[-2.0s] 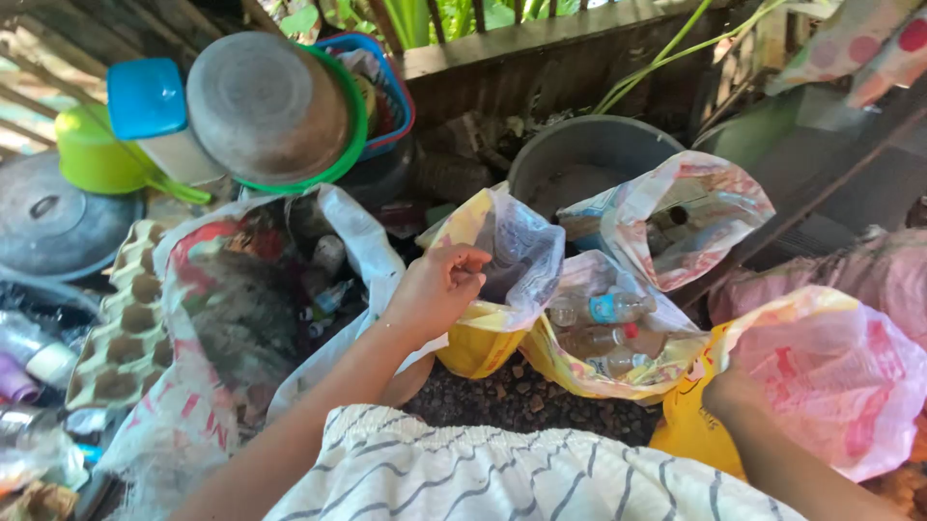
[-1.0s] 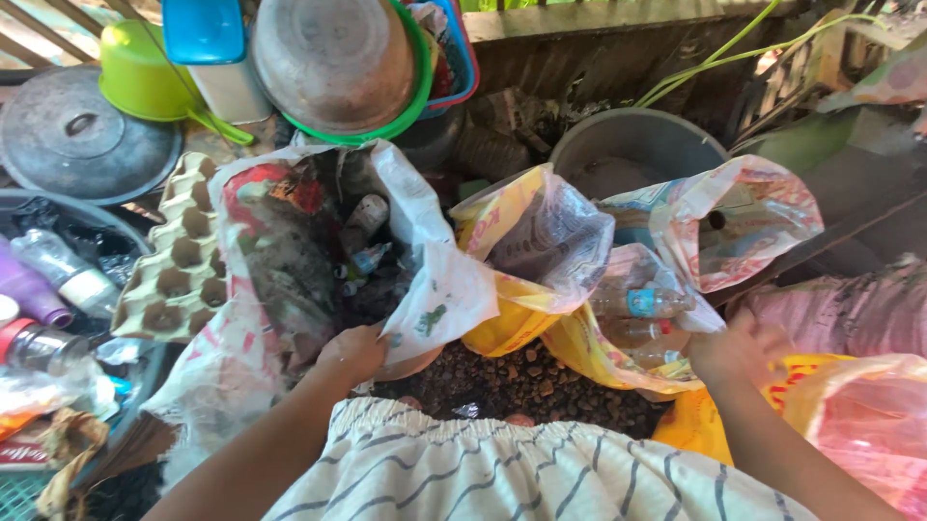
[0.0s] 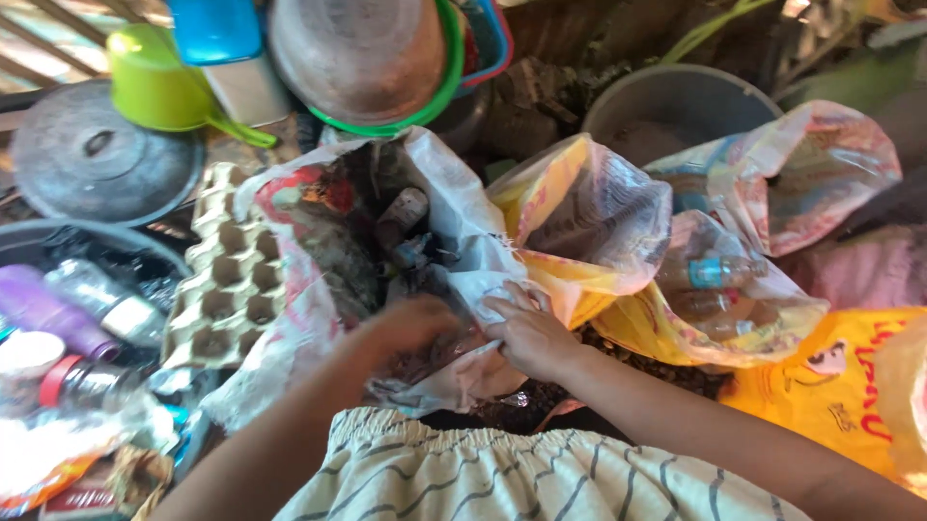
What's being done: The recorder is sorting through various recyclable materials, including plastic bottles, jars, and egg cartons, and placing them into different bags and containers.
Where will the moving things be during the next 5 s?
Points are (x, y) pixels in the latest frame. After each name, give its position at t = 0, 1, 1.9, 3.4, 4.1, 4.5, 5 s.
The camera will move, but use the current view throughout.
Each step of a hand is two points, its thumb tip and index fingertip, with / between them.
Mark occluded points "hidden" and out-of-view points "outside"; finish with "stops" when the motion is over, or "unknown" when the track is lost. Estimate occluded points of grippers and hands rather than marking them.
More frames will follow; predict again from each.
white woven sack with red print: (377, 282) (386, 270) (415, 281) stops
dirty glass bottle: hidden (392, 278) (551, 179) (891, 350) (827, 316) (755, 333) hidden
left hand: (440, 333)/(455, 326) (399, 304)/(407, 288) (533, 251)/(530, 205) (736, 333)/(753, 309) outside (861, 247)/(899, 210) (577, 258)/(579, 225)
right hand: (505, 350)/(489, 346) (509, 355)/(487, 343) (588, 272)/(582, 256) (921, 350)/outside (830, 311)/(861, 309) (758, 331)/(769, 328) (690, 321)/(681, 313)

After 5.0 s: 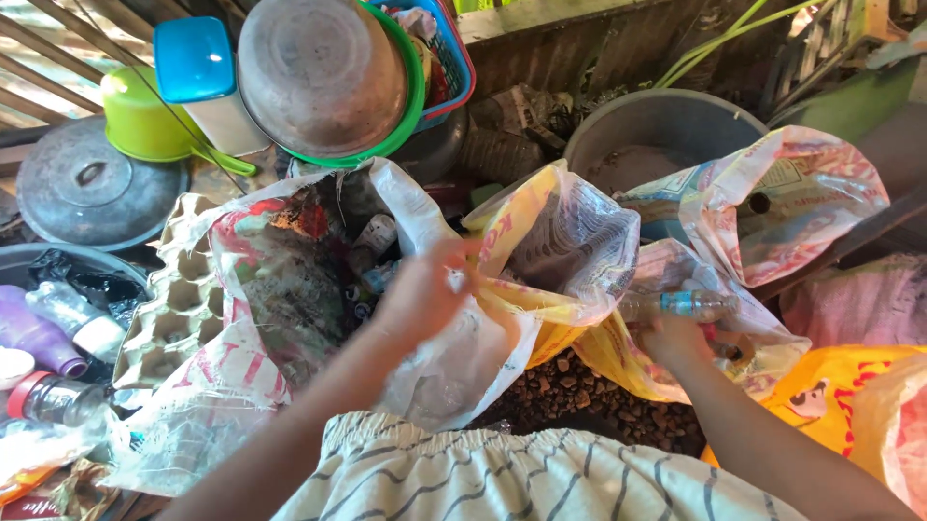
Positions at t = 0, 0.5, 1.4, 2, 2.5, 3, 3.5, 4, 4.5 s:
white woven sack with red print: (333, 304) (362, 294) (328, 304) (347, 300) (354, 289) (337, 291) (337, 291) (351, 285) (351, 273)
metal bowl stacked on green basin: (327, 78) (327, 78) (327, 78) (327, 78) (296, 84) (291, 63) (281, 75) outside outside
left hand: (476, 277)/(481, 246) (286, 221)/(254, 170) (256, 228)/(263, 233) (265, 190)/(270, 198) (310, 162)/(326, 170) (323, 145)/(334, 143) (308, 155)/(315, 147) (285, 80)/(294, 80) (287, 50)/(294, 54)
right hand: (645, 337)/(639, 329) (465, 306)/(483, 281) (402, 311)/(411, 314) (399, 352)/(409, 348) (393, 350)/(408, 349) (348, 254)/(347, 194) (338, 196)/(349, 138) (390, 249)/(397, 223) (404, 261)/(407, 246)

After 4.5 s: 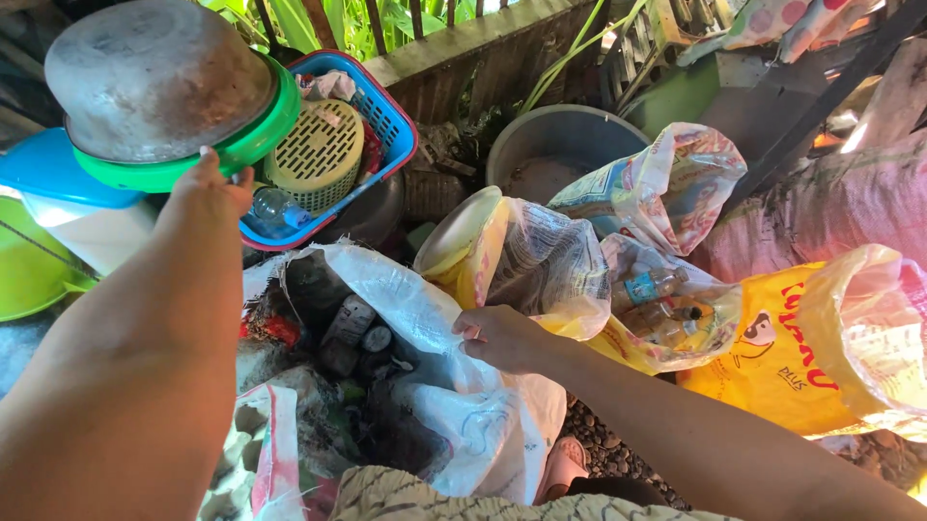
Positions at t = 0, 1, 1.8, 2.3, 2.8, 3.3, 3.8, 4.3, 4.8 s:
white woven sack with red print: (398, 384) (395, 423) (369, 403) (400, 436) (388, 418) (407, 370) (464, 376) (455, 403) (410, 401)
metal bowl stacked on green basin: (168, 90) (163, 153) stops
left hand: (210, 152)/(214, 154) (285, 387)/(285, 356) outside (186, 382)/(154, 351) (56, 326)/(29, 291) outside (142, 396)/(152, 382) (158, 372)/(165, 360) (63, 425)/(38, 397)
right hand: (467, 351)/(458, 332) (462, 374)/(456, 331) (516, 246)/(501, 227) (484, 300)/(484, 275) (500, 231)/(493, 217) (490, 68)/(499, 40) (487, 212)/(480, 197) (355, 348)/(298, 250) (288, 324)/(295, 302)

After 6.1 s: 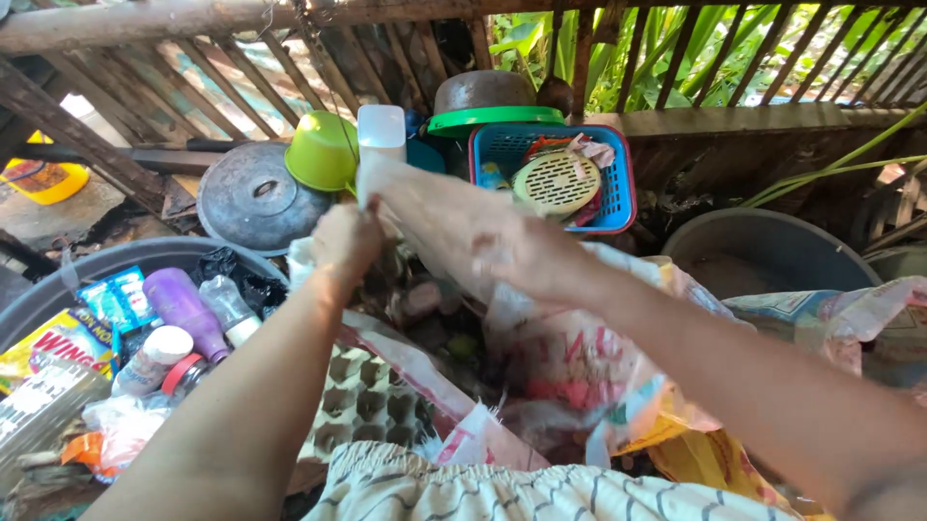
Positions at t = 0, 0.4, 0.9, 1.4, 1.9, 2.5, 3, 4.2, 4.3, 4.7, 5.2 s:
white woven sack with red print: (507, 333) (472, 308) (462, 307) (425, 331) (410, 322) (473, 326) (504, 360) (562, 410) (583, 416) (585, 405) (525, 375)
left hand: (378, 195)/(365, 223) (339, 166)/(350, 190) (308, 153)/(335, 156) (243, 186)/(276, 195) (207, 187)/(247, 183) (273, 156)/(314, 150) (327, 210)/(359, 190) (315, 211)/(366, 195) (303, 217)/(355, 200) (286, 337)/(325, 334) (276, 331)/(306, 351)
right hand: (480, 273)/(477, 244) (471, 331)/(518, 245) (532, 283)/(550, 259) (543, 363)/(552, 362) (552, 324)/(548, 309) (621, 345)/(620, 327) (648, 369)/(656, 353) (764, 309)/(777, 296) (780, 275)/(798, 265) (703, 222)/(735, 230) (456, 423)/(443, 347)

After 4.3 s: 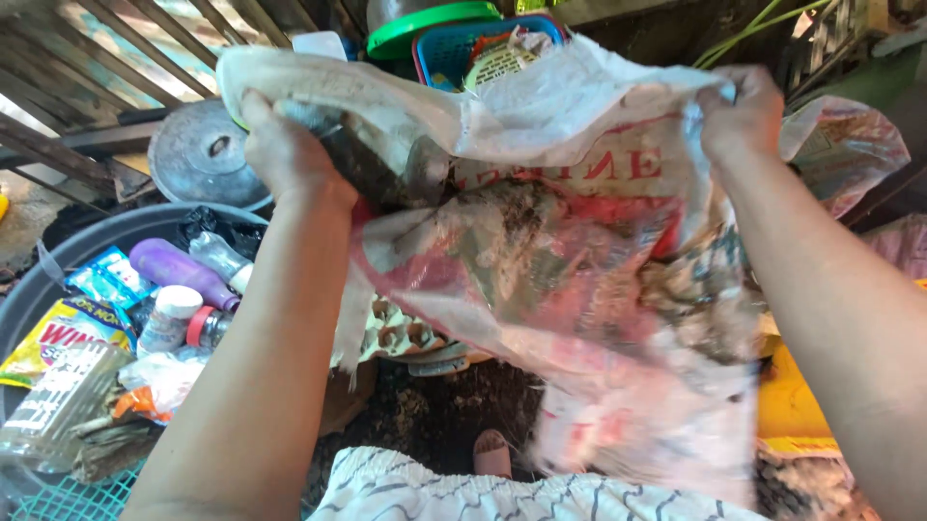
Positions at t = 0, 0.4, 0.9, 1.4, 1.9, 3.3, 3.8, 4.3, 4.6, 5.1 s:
white woven sack with red print: (543, 246) (547, 245) (494, 239) (446, 279) (443, 255) (443, 264) (460, 272) (462, 273) (464, 265) (475, 266)
dirty white bottle with dark cap: hidden hidden hidden hidden hidden (518, 227) (659, 229) outside outside hidden
left hand: (243, 88)/(291, 72) (263, 233)/(300, 232) (253, 233)/(287, 256) (242, 221)/(273, 240) (282, 169)/(283, 182) (343, 178)/(275, 168) (367, 195)/(314, 173) (370, 199)/(325, 186) (369, 194)/(340, 188) (383, 166)/(379, 171)
right hand: (701, 90)/(715, 77) (631, 60)/(659, 58) (436, 279)/(413, 223) (421, 303)/(413, 277) (418, 179)/(405, 153) (556, 262)/(559, 232) (683, 277)/(681, 235) outside outside outside

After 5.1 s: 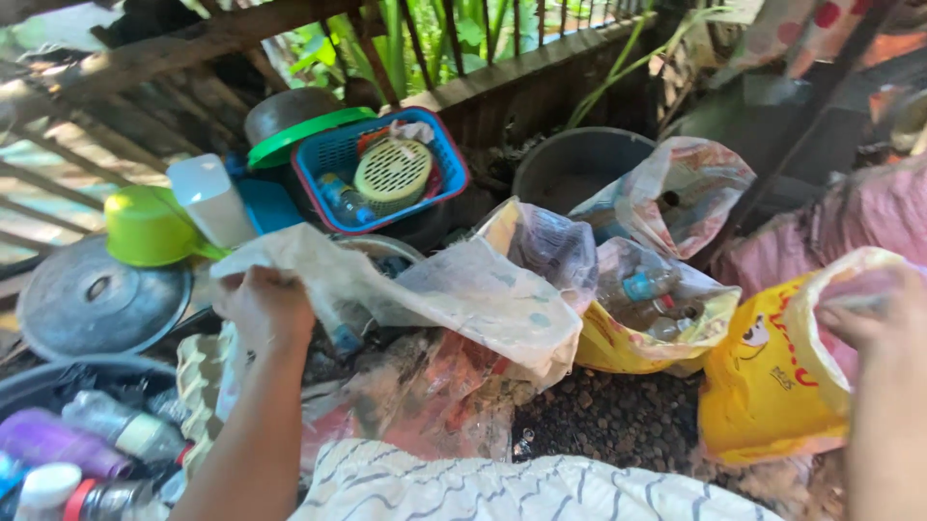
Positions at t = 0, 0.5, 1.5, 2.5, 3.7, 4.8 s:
white woven sack with red print: (398, 340) (389, 337) (387, 361) (387, 343) (358, 360) (358, 360)
crumpled plastic bottle with blue label: (345, 336) hidden hidden hidden (374, 304) (558, 327)
left hand: (281, 272)/(277, 278) (338, 282)/(331, 220) (378, 419)/(391, 381) (374, 341)/(394, 327) (339, 296)/(333, 278) (540, 322)/(536, 306)
right hand: (882, 262)/(871, 254) (422, 312)/(420, 280) (443, 338)/(424, 297) (446, 342)/(431, 318) (426, 326)/(418, 293) (588, 328)/(584, 316)

